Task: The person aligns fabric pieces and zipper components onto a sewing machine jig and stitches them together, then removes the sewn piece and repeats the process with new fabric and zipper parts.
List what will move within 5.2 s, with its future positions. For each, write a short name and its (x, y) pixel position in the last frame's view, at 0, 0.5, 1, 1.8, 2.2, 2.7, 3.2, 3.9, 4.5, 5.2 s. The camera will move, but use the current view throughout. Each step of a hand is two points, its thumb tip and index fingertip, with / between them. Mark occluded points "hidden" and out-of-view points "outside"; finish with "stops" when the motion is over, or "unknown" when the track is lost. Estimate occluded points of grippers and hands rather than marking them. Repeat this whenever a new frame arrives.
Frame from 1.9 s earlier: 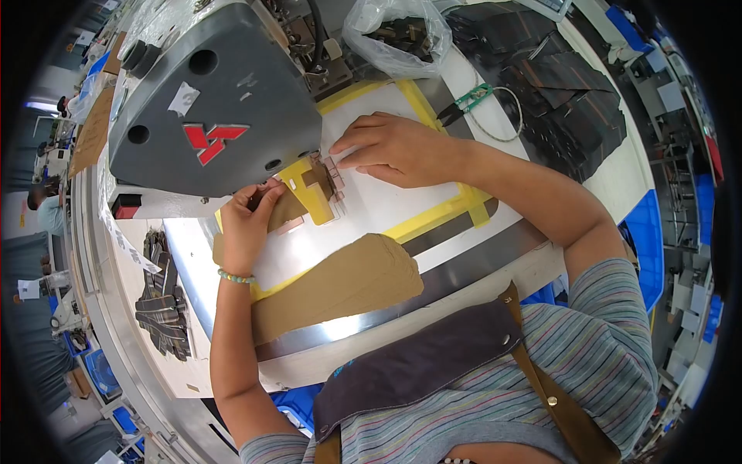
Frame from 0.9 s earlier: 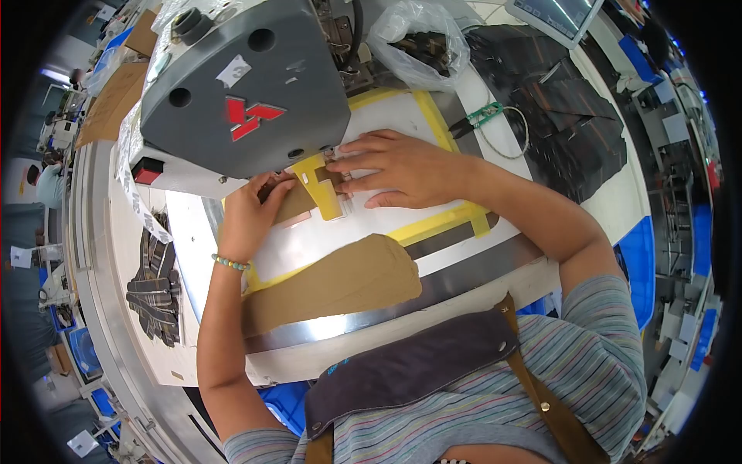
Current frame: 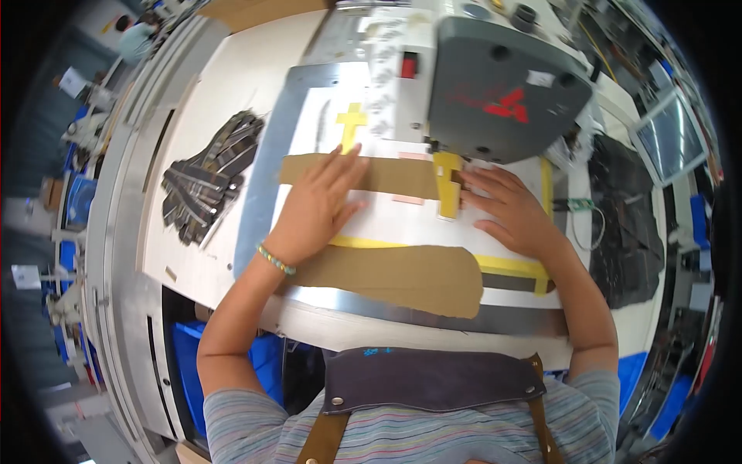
dark plaid zipper piece: hidden (224, 132) (198, 96) (377, 266) (380, 260) (349, 176) (344, 172) (341, 175) (356, 167) (397, 167)
left hand: (355, 204)/(364, 163) (219, 147)/(214, 136) (182, 104)/(185, 89) (413, 275)/(409, 266) (395, 247)/(396, 243) (357, 163)/(355, 161) (347, 154)/(342, 155) (350, 160)/(344, 161) (363, 148)/(358, 145) (412, 214)/(426, 173)
right hand: (477, 225)/(463, 196) (480, 220)/(468, 189) (490, 221)/(469, 190) (448, 298)/(441, 270) (459, 260)/(457, 242) (469, 230)/(459, 199) (470, 231)/(461, 200) (469, 228)/(459, 198) (472, 227)/(464, 196) (474, 225)/(467, 195)

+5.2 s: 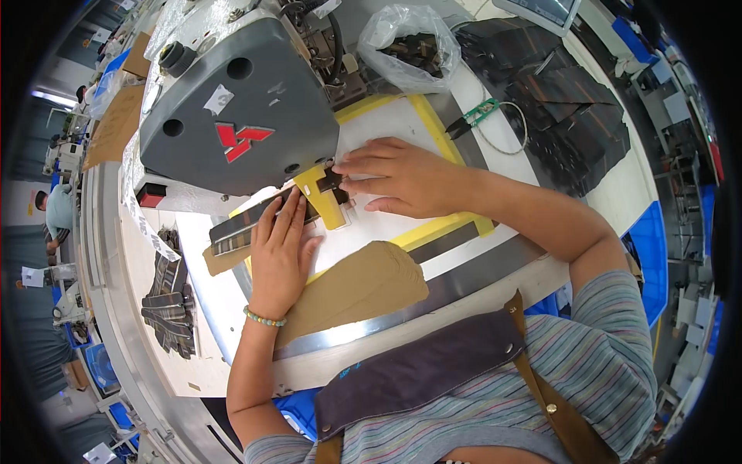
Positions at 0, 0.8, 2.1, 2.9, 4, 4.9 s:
left hand: (315, 239)/(300, 198) (310, 244)/(303, 203) (310, 246)/(304, 208) (311, 247)/(309, 212) (311, 246)/(306, 205) (311, 245)/(306, 205)

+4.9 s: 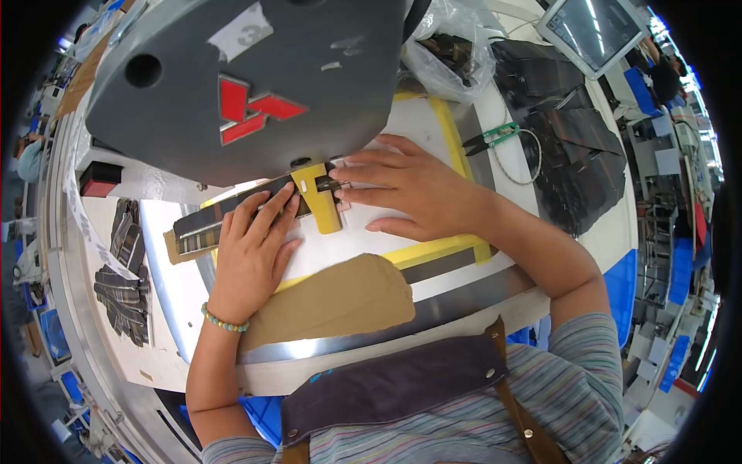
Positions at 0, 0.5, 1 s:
right hand: (373, 230)/(347, 199) (455, 82)/(439, 65) (465, 88)/(457, 82)

